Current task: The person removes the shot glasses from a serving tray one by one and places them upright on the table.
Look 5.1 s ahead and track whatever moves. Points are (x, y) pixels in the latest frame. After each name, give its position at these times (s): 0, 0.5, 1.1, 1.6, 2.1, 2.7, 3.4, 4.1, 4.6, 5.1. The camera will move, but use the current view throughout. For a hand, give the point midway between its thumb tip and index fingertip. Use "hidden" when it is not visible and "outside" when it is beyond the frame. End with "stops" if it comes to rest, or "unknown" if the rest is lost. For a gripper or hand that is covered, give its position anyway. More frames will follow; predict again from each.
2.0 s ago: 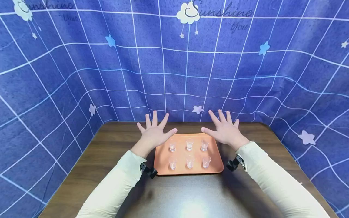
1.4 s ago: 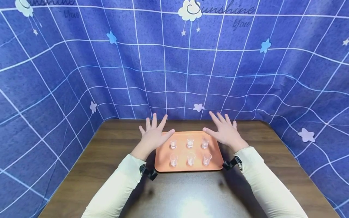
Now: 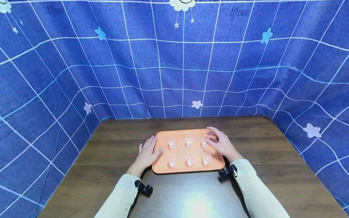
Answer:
clear shot glass: (204, 143) (205, 142) (206, 142) (207, 140) (206, 136) (206, 135) (212, 132) (221, 131) (226, 133) (232, 133)
right hand: (202, 134) (201, 138) (201, 139) (201, 138) (200, 136) (200, 136) (207, 132) (217, 131) (222, 131) (228, 132)

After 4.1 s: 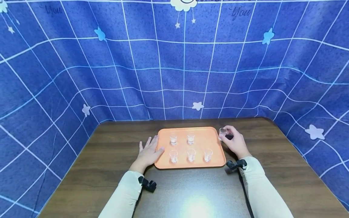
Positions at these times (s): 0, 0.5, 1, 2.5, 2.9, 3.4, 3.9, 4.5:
clear shot glass: (222, 133) (228, 134) (233, 135) (249, 134) stops
right hand: (218, 132) (223, 133) (230, 134) (244, 131) (235, 130) (221, 135) (212, 140) (204, 148)

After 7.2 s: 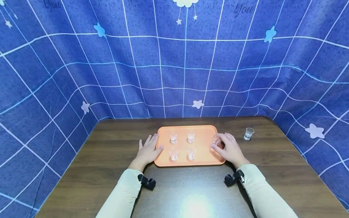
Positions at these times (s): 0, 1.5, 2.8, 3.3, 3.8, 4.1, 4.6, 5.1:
clear shot glass: (216, 141) (226, 134) stops
right hand: (210, 142) (221, 133) (219, 132) (219, 132) (219, 132) (219, 131) stops

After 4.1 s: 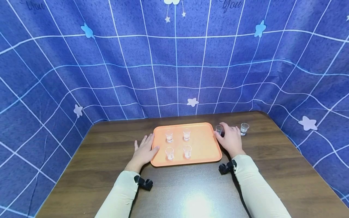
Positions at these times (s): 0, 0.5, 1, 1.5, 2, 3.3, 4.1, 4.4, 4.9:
right hand: (214, 128) (213, 126) (212, 126) (214, 126) (212, 125) (186, 129) (183, 131) stops

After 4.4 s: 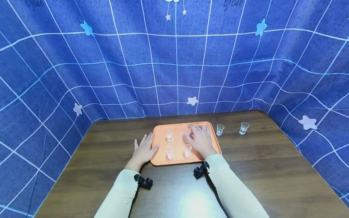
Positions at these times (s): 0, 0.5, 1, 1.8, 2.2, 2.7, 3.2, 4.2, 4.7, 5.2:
clear shot glass: (187, 134) (186, 134) (187, 132) (201, 130) (214, 129) (229, 131) (242, 132) (249, 137) stops
right hand: (183, 130) (182, 131) (183, 130) (196, 129) (210, 129) (225, 131) (239, 131) (246, 135) stops

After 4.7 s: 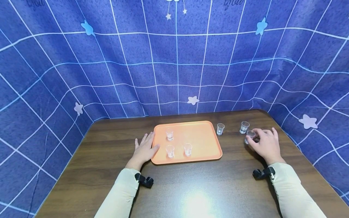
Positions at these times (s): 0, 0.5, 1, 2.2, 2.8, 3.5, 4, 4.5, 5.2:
right hand: (246, 135) (247, 135) (248, 135) (240, 128) (216, 130) (193, 139) (184, 145) (183, 148) (183, 148)

